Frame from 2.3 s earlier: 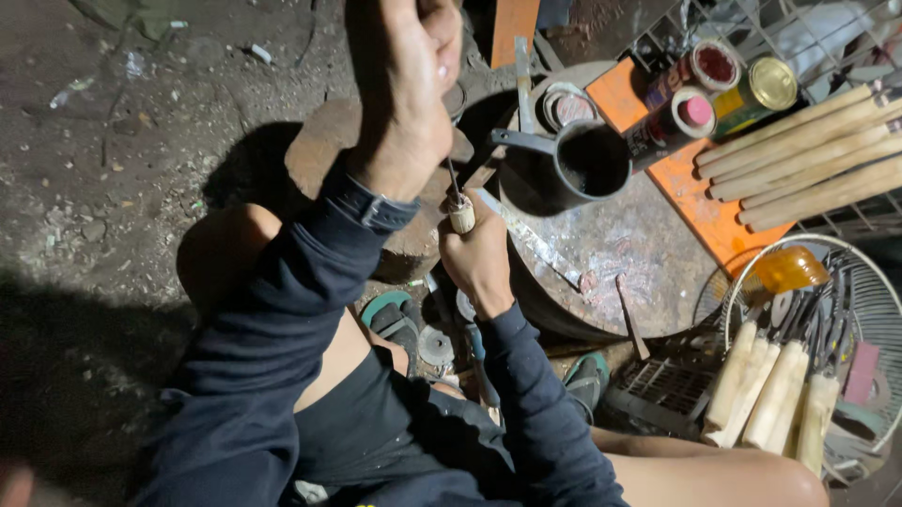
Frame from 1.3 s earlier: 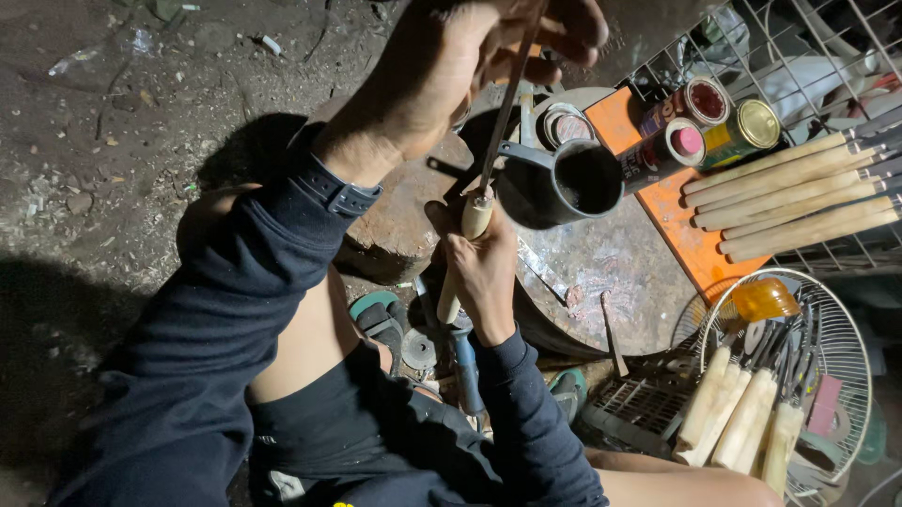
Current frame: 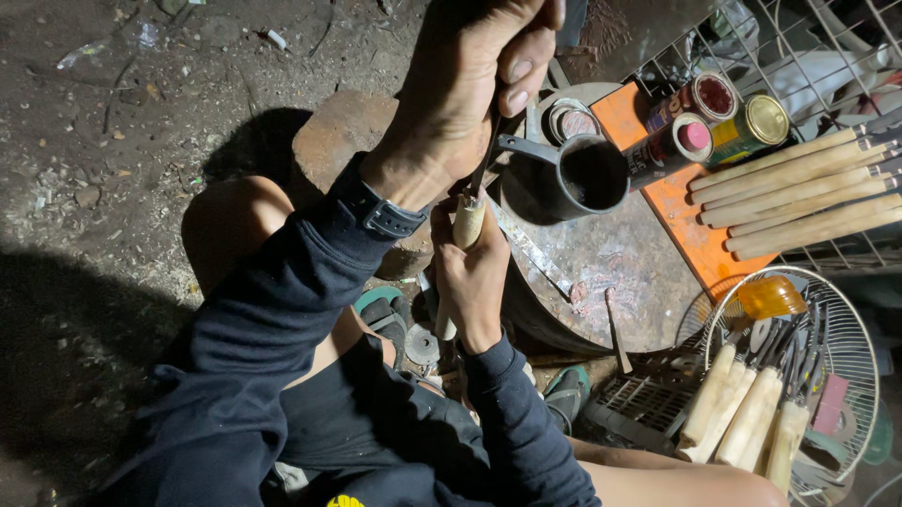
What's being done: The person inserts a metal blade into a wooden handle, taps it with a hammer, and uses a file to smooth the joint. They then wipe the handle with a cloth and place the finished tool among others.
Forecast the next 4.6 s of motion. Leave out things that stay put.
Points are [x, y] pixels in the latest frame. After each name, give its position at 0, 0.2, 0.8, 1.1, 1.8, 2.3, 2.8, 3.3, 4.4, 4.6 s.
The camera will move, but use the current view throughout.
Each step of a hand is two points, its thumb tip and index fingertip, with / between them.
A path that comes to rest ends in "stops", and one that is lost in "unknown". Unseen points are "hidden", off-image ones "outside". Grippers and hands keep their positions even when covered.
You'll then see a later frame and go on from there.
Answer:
sickle with pale wooden handle: [471, 206] [474, 203] [478, 172] [473, 179] [519, 177] [502, 176] [493, 176] [520, 140] [506, 142] [477, 177]
left hand: outside/[548, 43] outside/[548, 42] outside outside outside [349, 60]/[369, 79] [416, 103]/[421, 94] [514, 185]/[509, 161] outside outside
right hand: [451, 248]/[459, 194] [451, 236]/[467, 191] [440, 245]/[450, 201] [432, 242]/[431, 207] [462, 201]/[471, 209] [478, 185]/[487, 166] [439, 223]/[439, 209] [456, 228]/[480, 203] [469, 288]/[479, 251] [433, 310]/[447, 277]

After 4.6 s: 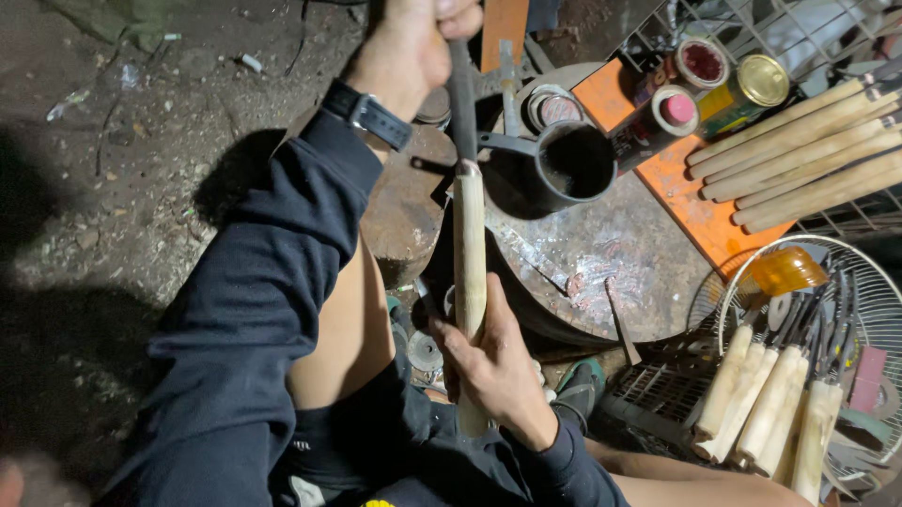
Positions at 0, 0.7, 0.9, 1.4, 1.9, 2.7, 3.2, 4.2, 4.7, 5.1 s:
sickle with pale wooden handle: [468, 179] [471, 204] [478, 161] [485, 158] [491, 156] [563, 60] [595, 70] [567, 194] [565, 214] [580, 245]
left hand: outside outside/[465, 37] [502, 14]/[495, 72] [488, 93]/[490, 111] [490, 6]/[497, 18] [541, 59]/[565, 91] [568, 80]/[577, 75] [560, 222]/[576, 195] [564, 240]/[579, 226] [566, 264]/[597, 244]
right hand: [440, 324]/[451, 287] [428, 253]/[434, 232] [438, 196]/[442, 165] [409, 251]/[410, 219] [432, 210]/[429, 185] [555, 240]/[498, 219] [637, 244]/[531, 224] [560, 186]/[555, 174] [591, 276]/[616, 221] [535, 335]/[600, 263]

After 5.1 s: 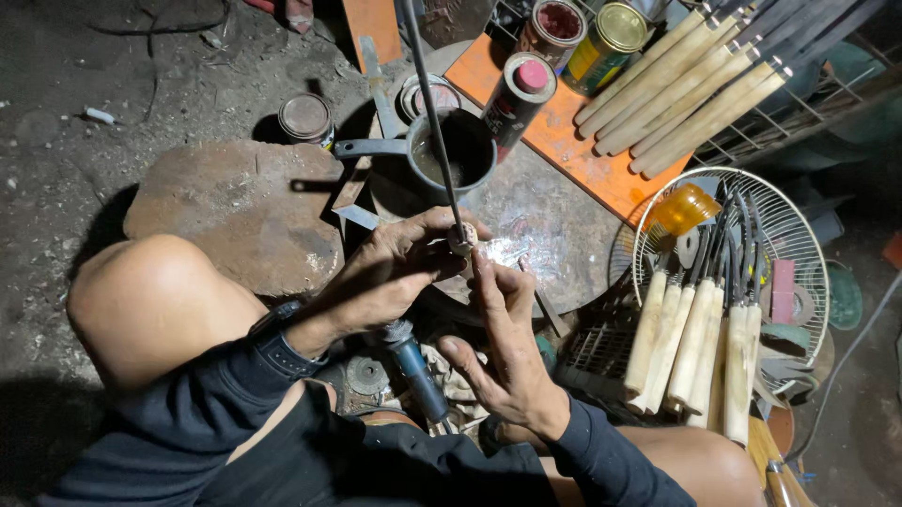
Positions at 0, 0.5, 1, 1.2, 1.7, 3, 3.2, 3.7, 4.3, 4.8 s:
sickle with pale wooden handle: [462, 239] [471, 257] [471, 266] [466, 251] [473, 247] [466, 243] [468, 248] [461, 251] [469, 256] [461, 253]
left hand: [455, 262]/[478, 234] [469, 278]/[491, 247] [472, 291]/[490, 255] [481, 284]/[476, 241] [475, 278]/[481, 230] [461, 275]/[465, 235] [459, 278]/[470, 248] [463, 276]/[461, 249] [475, 283]/[474, 252] [469, 271]/[469, 251]
right hand: [442, 342]/[480, 256] [463, 317]/[488, 259] [527, 283]/[558, 230] [511, 311]/[511, 245] [481, 323]/[495, 240] [480, 319]/[496, 241] [472, 318]/[490, 244] [487, 322]/[495, 264] [489, 315]/[486, 251] [472, 318]/[484, 255]

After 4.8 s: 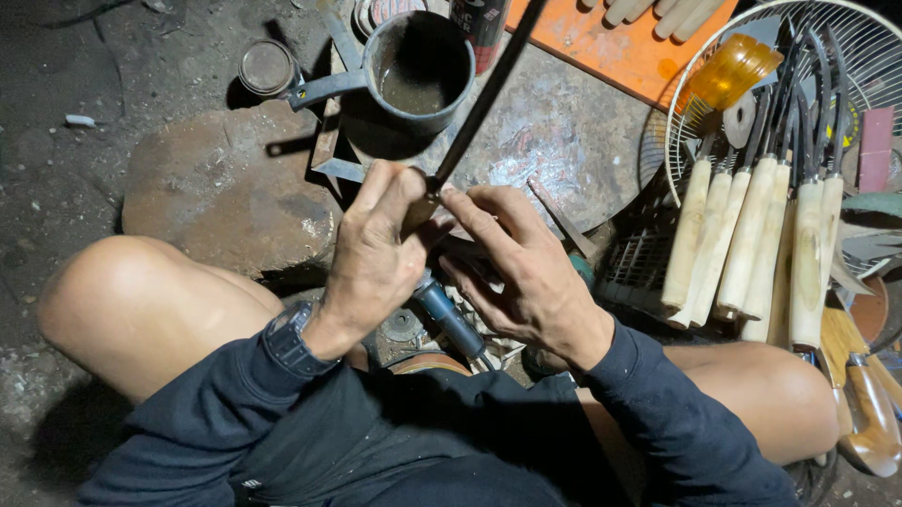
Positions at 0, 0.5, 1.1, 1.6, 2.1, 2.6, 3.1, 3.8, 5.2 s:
sickle with pale wooden handle: [430, 194] [428, 193] [442, 205] [420, 192] [411, 183] [414, 180] [421, 199] [414, 200] [413, 202]
dirty off-white cloth: [483, 321] [483, 321] [483, 321] [483, 321] [483, 321] [483, 321] [483, 321] [483, 321] [489, 294]
left hand: [446, 212]/[436, 191] [447, 236]/[436, 191] [435, 228]/[444, 195] [441, 221]/[423, 192] [427, 229]/[408, 184] [395, 213]/[407, 183] [418, 229]/[417, 194] [405, 232]/[421, 204] [397, 220]/[422, 202]
right hand: [451, 269]/[446, 195] [514, 228]/[496, 194] [458, 259]/[462, 191] [503, 243]/[493, 199] [589, 194]/[570, 174] [569, 213]/[571, 203] [499, 211]/[486, 171] [492, 221]/[481, 187] [503, 313]/[492, 292]

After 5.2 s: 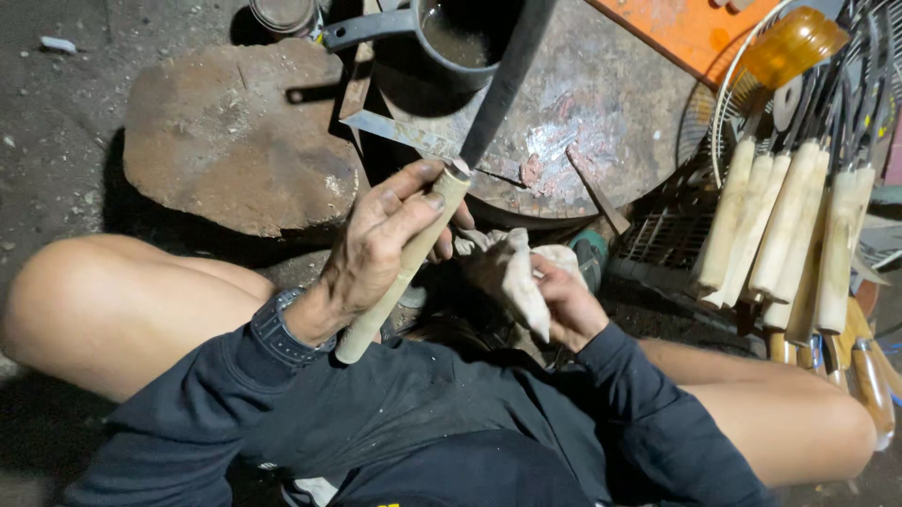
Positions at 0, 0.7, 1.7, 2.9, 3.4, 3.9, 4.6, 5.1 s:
sickle with pale wooden handle: [455, 177] [463, 194] [496, 227] [512, 250] [505, 249] [508, 249] [497, 248] [478, 242]
dirty off-white cloth: [516, 276] [632, 239] [546, 247] [570, 240] [560, 235] [560, 228] [555, 237] [549, 231]
left hand: [437, 200]/[462, 176] [430, 206]/[473, 200] [470, 241]/[503, 229] [496, 280]/[504, 243] [498, 278]/[501, 247] [498, 278]/[503, 248] [487, 284]/[499, 250] [457, 258]/[487, 256]
right hand: [523, 292]/[510, 268] [570, 266]/[566, 233] [555, 243]/[542, 230] [576, 240]/[561, 235] [553, 244]/[544, 225] [546, 238]/[540, 225] [534, 256]/[535, 244] [537, 268]/[521, 252]

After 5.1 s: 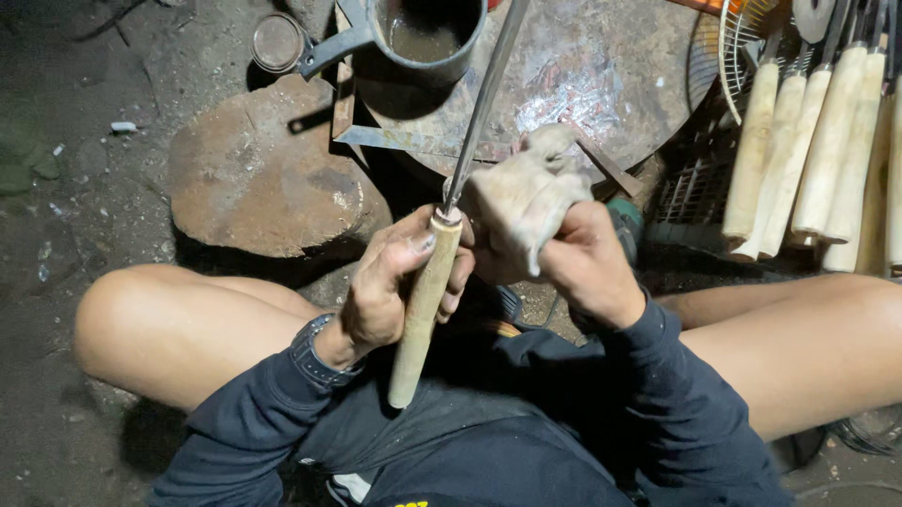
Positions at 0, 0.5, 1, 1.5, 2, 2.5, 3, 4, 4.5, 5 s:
sickle with pale wooden handle: [447, 223] [464, 241] [455, 249] [430, 212] [378, 214] [430, 248] [419, 247] [404, 224] [358, 210] [323, 194]
dirty off-white cloth: [524, 201] [513, 222] [521, 220] [502, 230] [499, 238] [469, 204] [488, 203] [509, 208] [495, 261] [495, 261]
left hand: [426, 240]/[463, 235] [459, 265]/[469, 237] [445, 265]/[475, 259] [410, 240]/[442, 218] [359, 227]/[418, 234] [402, 259]/[449, 254] [392, 256]/[439, 266] [378, 231]/[429, 248] [334, 219]/[399, 231] [307, 218]/[358, 206]
right hand: [523, 240]/[505, 227] [483, 252]/[474, 233] [518, 254]/[513, 252] [520, 268]/[514, 243] [512, 241]/[501, 210] [461, 213]/[457, 173] [510, 187]/[507, 150] [542, 216]/[534, 204] [465, 29]/[457, 28] [465, 21]/outside

